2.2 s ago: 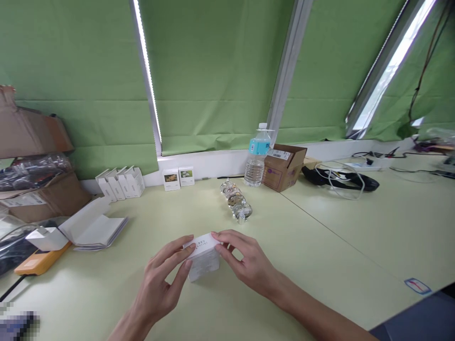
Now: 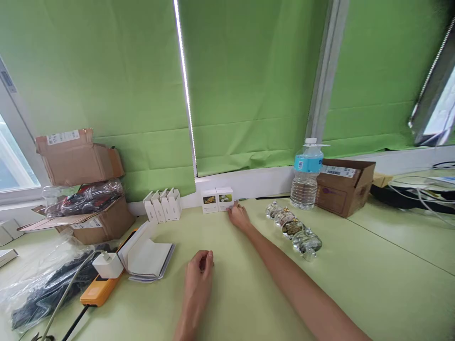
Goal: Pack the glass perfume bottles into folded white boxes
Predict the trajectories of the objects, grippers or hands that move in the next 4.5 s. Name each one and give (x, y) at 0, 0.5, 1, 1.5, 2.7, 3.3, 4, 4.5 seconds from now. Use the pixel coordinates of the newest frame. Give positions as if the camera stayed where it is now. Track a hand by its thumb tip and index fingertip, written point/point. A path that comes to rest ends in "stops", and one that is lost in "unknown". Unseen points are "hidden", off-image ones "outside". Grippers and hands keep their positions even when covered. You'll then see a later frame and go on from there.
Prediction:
white perfume box with printed text: (175, 204) (175, 204) (174, 204) (201, 221) (267, 266) (269, 266) stops
white folded cardboard insert: (147, 253) (147, 253) (147, 253) (147, 253) (152, 251) (160, 249) (202, 274) (235, 308)
left hand: (215, 252)/(216, 262) (209, 250)/(213, 260) (200, 247)/(209, 260) (199, 247)/(204, 260) (152, 258)/(144, 252) (151, 252)/(147, 238) (178, 279)/(159, 260) unknown
right hand: (227, 209)/(230, 204) (214, 203)/(211, 196) (168, 212)/(169, 205) (203, 232)/(199, 231) (281, 297)/(262, 280) (296, 291)/(264, 278) (296, 340)/(276, 320) outside

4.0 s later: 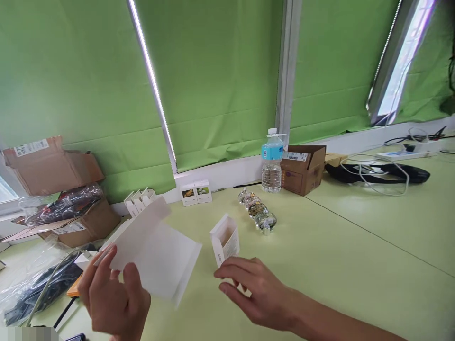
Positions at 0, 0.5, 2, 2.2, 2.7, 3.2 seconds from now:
white folded cardboard insert: (158, 254) (191, 276) (186, 291) stops
right hand: (225, 289)/(215, 279) (210, 305)/(203, 305) (212, 301)/(205, 290) (212, 302)/(205, 290) (212, 309)/(206, 299) (212, 311)/(206, 301)

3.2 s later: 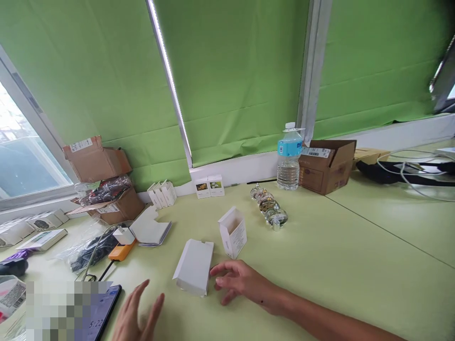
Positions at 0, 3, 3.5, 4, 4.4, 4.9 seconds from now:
white perfume box with printed text: (233, 232) (233, 232) (236, 241) (246, 252) stops
white folded cardboard insert: (195, 266) (219, 270) (252, 205) (243, 218) stops
right hand: (215, 282)/(211, 276) (228, 269)/(223, 262) (260, 206)/(256, 209) (252, 218)/(247, 214) (249, 219)/(246, 214) (248, 219)/(246, 215)

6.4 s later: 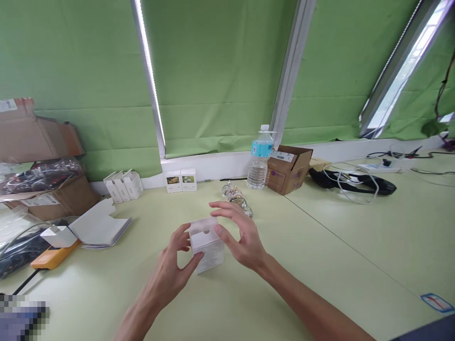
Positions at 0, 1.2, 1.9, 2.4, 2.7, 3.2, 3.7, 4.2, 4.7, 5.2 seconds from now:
white perfume box with printed text: (208, 248) (193, 234) (184, 221) stops
round glass perfume bottle: (243, 215) (243, 215) (243, 216) (242, 218) (235, 226) (216, 244) (211, 249) (210, 249) (211, 250) (209, 252)
small perfume spray pump: hidden hidden hidden hidden hidden hidden (245, 235) (242, 236) (217, 232) (210, 242)
left hand: (199, 253)/(190, 226) (191, 244)/(186, 230) (181, 237)/(176, 225) (175, 231)/(162, 218) (187, 244)/(189, 239) (204, 256)/(202, 239) (204, 255)/(205, 244) (204, 256)/(205, 244) (204, 256)/(207, 245) (205, 257)/(209, 246)
right hand: (217, 227)/(211, 215) (253, 197)/(239, 192) (249, 217)/(247, 208) (249, 223)/(247, 216) (243, 230)/(240, 224) (226, 248)/(220, 237) (245, 231)/(242, 231) (246, 233)/(246, 236) (219, 237)/(213, 229) (214, 243)/(207, 241)

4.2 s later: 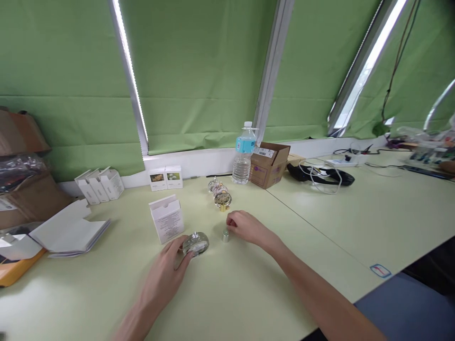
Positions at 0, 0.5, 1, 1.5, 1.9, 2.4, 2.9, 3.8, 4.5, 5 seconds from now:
small perfume spray pump: (227, 229) (201, 227) (194, 238) (194, 237) (194, 237) (198, 235) (198, 234) hidden hidden hidden
small silver perfume cap: (226, 237) (226, 237) hidden hidden hidden (224, 237) (219, 226) (198, 236) stops
right hand: (231, 226)/(230, 229) (203, 232)/(198, 225) (198, 239)/(192, 237) (197, 238)/(193, 243) (198, 239)/(193, 242) (219, 226)/(219, 226) (216, 229)/(212, 229) (200, 241)/(193, 235) (199, 238)/(196, 242) (199, 244)/(194, 237)

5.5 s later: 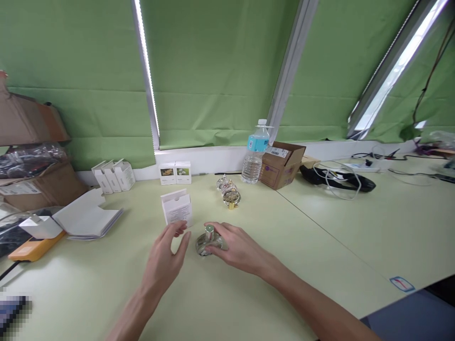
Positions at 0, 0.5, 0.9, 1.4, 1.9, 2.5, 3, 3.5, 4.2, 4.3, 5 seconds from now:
white perfume box with printed text: (177, 209) (178, 210) (183, 213) (194, 229) (194, 230) (194, 232) (197, 231) (199, 234) (199, 235) (199, 234) (200, 228)
round glass perfume bottle: (210, 244) (207, 246) (204, 246) (213, 235) (207, 239) (202, 240) (201, 238) (200, 238) (197, 237) (196, 236) (200, 230)
small silver perfume cap: (210, 230) (209, 240) (215, 246) (235, 244) (226, 248) (215, 247) (214, 244) (209, 241) (198, 238) (197, 236) (201, 230)
left hand: (189, 234)/(188, 226) (176, 225)/(165, 209) (178, 226)/(175, 218) (182, 236)/(188, 226) (184, 237)/(190, 225) (184, 238)/(190, 226) (186, 239)/(192, 226) (185, 240)/(191, 227) (184, 242)/(193, 228) (183, 242)/(193, 227) (190, 241)/(190, 225)
right hand: (207, 248)/(204, 230) (208, 254)/(207, 243) (208, 251)/(202, 240) (220, 243)/(215, 228) (219, 242)/(211, 232) (213, 245)/(207, 236) (211, 248)/(207, 239) (209, 249)/(204, 238) (210, 248)/(201, 240) (212, 246)/(202, 238) (218, 237)/(206, 229)

